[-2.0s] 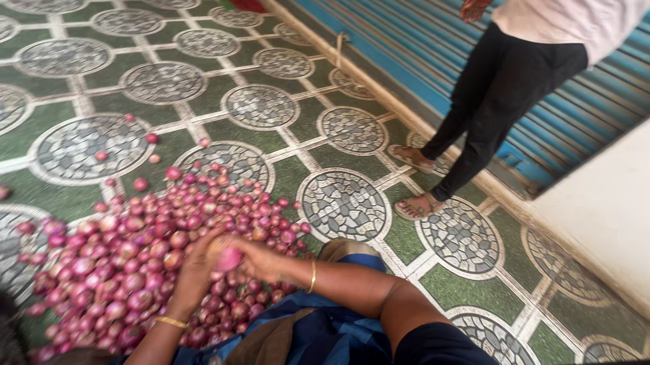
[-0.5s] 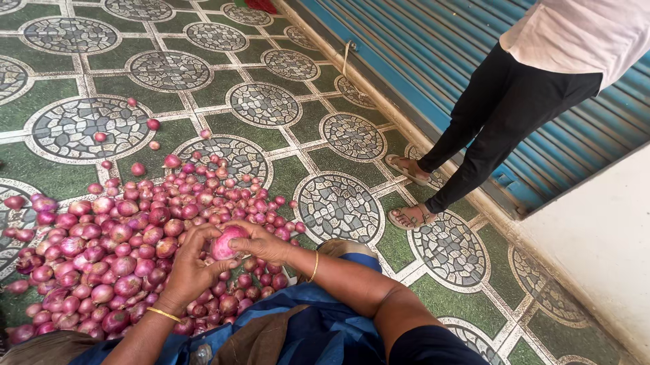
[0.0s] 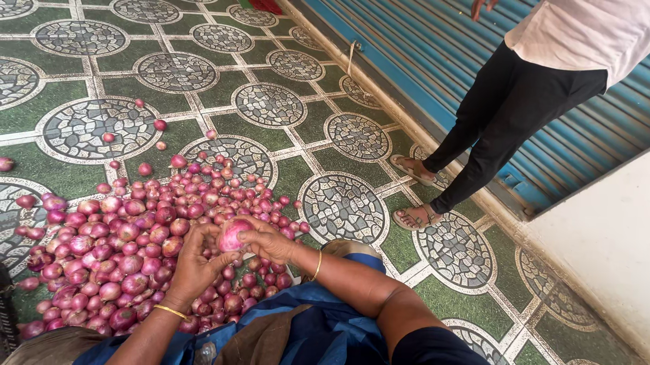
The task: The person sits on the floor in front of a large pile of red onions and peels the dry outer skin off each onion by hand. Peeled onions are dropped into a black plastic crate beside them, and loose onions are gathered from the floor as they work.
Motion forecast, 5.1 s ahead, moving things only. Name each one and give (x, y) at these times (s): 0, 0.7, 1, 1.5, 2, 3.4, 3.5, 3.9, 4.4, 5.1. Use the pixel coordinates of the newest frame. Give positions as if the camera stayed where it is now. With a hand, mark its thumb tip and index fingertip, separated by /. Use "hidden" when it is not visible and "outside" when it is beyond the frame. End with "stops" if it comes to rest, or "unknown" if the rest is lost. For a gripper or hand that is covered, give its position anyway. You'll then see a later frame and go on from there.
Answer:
large red onion: (235, 236) (226, 222) (218, 219) (210, 206) (203, 204) (210, 199) (210, 203) (212, 206) (210, 203) (214, 209)
left hand: (242, 252)/(225, 231) (226, 245)/(213, 213) (225, 236)/(212, 206) (217, 222)/(204, 195) (210, 218)/(193, 195) (212, 215)/(201, 190) (213, 218)/(203, 194) (217, 222)/(202, 205) stops
right hand: (241, 235)/(230, 219) (232, 226)/(221, 206) (225, 223)/(212, 205) (217, 207)/(206, 193) (209, 209)/(199, 192) (216, 207)/(210, 187) (217, 212)/(208, 189) (218, 212)/(207, 194) (216, 210)/(208, 191) (220, 217)/(212, 201)

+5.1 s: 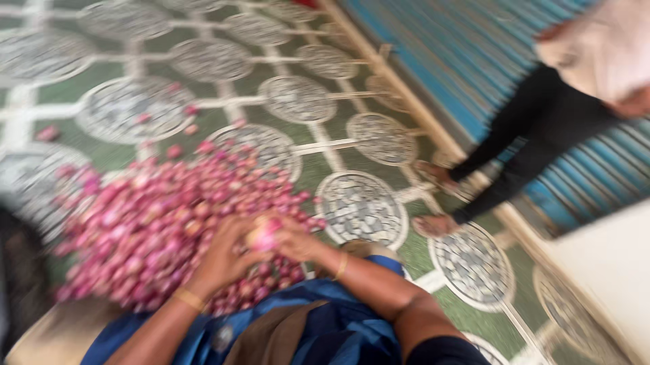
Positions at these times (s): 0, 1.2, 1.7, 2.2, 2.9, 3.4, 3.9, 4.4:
large red onion: (264, 233) (290, 223) (288, 223) (291, 218) (295, 212) (298, 215) (300, 211) (317, 189)
left hand: (269, 258)/(255, 227) (287, 246)/(278, 224) (291, 246)/(279, 213) (294, 238)/(281, 211) (294, 231)/(283, 207) (299, 234)/(287, 213) (298, 230)/(285, 200) (305, 208)/(301, 197)
right hand: (271, 244)/(259, 220) (303, 230)/(279, 209) (298, 226)/(274, 204) (303, 220)/(283, 200) (307, 219)/(284, 196) (306, 226)/(292, 197) (306, 223)/(296, 195) (319, 206)/(310, 174)

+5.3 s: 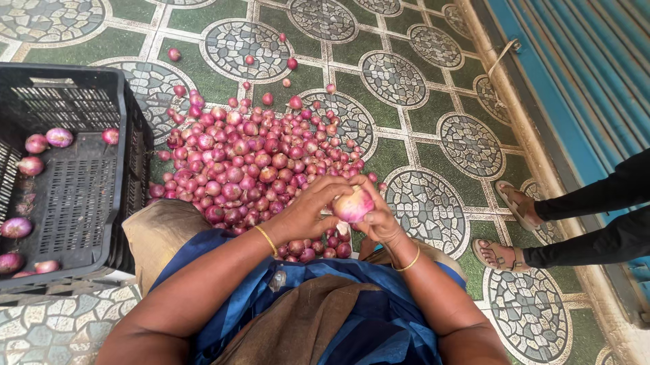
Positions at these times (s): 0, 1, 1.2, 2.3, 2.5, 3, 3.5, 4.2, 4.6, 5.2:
large red onion: (352, 204) (374, 175) (376, 176) (361, 152) (358, 147) (358, 143) (361, 146) (361, 148) (363, 144) (371, 142)
left hand: (337, 219)/(347, 192) (361, 197)/(358, 178) (368, 190)/(371, 168) (351, 164)/(350, 143) (345, 152)/(343, 142) (352, 158)/(349, 131) (354, 159)/(353, 140) (360, 171)/(357, 140) (352, 163)/(351, 145) (351, 176)/(349, 151)
right hand: (367, 217)/(350, 181) (388, 182)/(370, 157) (380, 188)/(370, 158) (350, 177)/(363, 129) (347, 173)/(362, 128) (349, 168)/(365, 124) (345, 170)/(363, 125) (365, 165)/(362, 134) (364, 164)/(368, 130) (393, 127)/(367, 128)

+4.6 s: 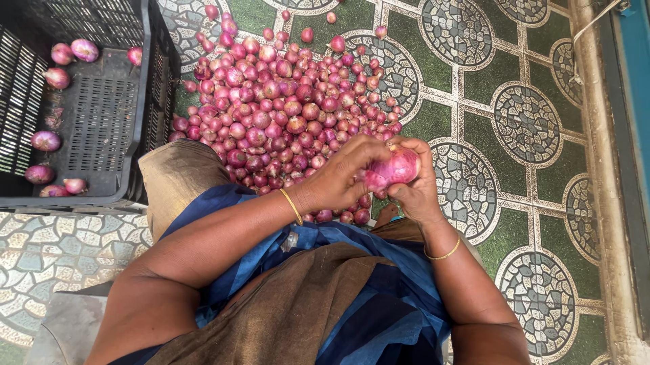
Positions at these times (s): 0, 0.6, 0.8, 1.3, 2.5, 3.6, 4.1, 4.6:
large red onion: (396, 166) (406, 157) (395, 156) (410, 152) (384, 155) (82, 108) hidden hidden
left hand: (378, 187)/(382, 170) (374, 195)/(378, 167) (376, 174)/(379, 146) (374, 208)/(357, 198) (360, 178)/(375, 176) (83, 119)/(67, 115) unknown
right hand: (392, 190)/(406, 144) (437, 145)/(406, 138) (420, 157)/(393, 140) (442, 146)/(405, 135) (406, 157)/(389, 134) (337, 182)/(327, 170) (292, 151)/(296, 147) (336, 240)/(344, 232)

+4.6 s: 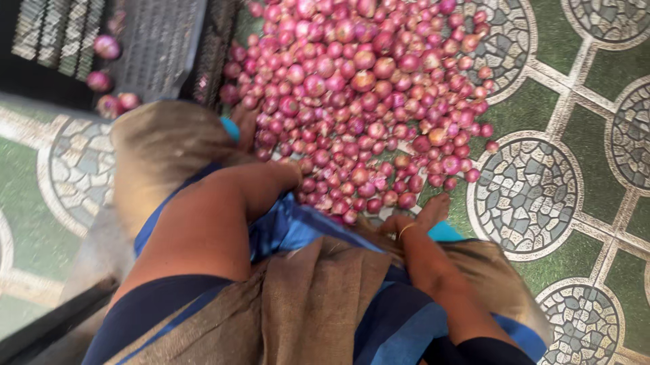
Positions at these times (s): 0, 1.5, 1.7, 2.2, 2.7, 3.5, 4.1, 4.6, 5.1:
left hand: (307, 186)/(304, 184) (361, 83)/(345, 69) (354, 139)/(353, 115) (315, 202)/(327, 191) (317, 170)/(315, 167) (285, 174)/(287, 163) (279, 186)/(270, 175) (302, 143)/(289, 139) (321, 113)/(324, 116)
right hand: (374, 233)/(384, 224) (364, 101)/(358, 94) (356, 129)/(356, 125) (360, 180)/(363, 183) (466, 107)/(457, 97) (424, 148)/(437, 145) (364, 195)/(395, 180) (329, 153)/(340, 158) (334, 113)/(323, 115)

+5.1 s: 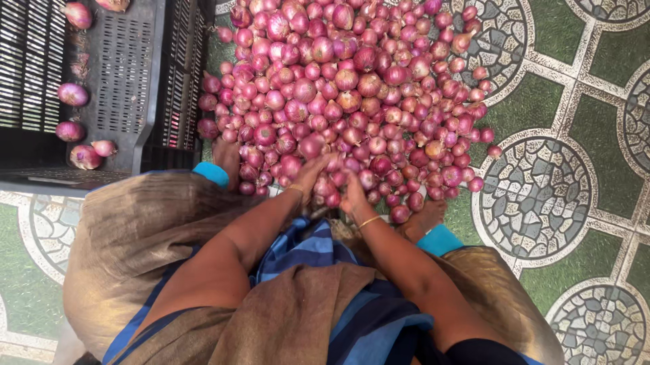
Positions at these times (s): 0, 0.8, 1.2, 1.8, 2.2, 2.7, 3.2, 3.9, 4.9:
medium red onion: hidden hidden (388, 198) (415, 251) (380, 271) (281, 212) (43, 165) hidden hidden
left hand: (326, 155)/(330, 154) (355, 165)/(358, 155) (192, 182)/(217, 155) (206, 267)/(225, 240) (327, 295)/(338, 231) (295, 238)/(283, 177) (132, 161)/(102, 147) (288, 242)/(286, 232) (280, 204)/(239, 188)
right hand: (341, 156)/(329, 157) (332, 169)/(332, 166) (382, 201)/(378, 172) (441, 236)/(411, 232) (410, 259)/(383, 246) (306, 238)/(298, 184) (331, 250)/(320, 228) (356, 307)/(343, 276) (364, 269)/(357, 235)

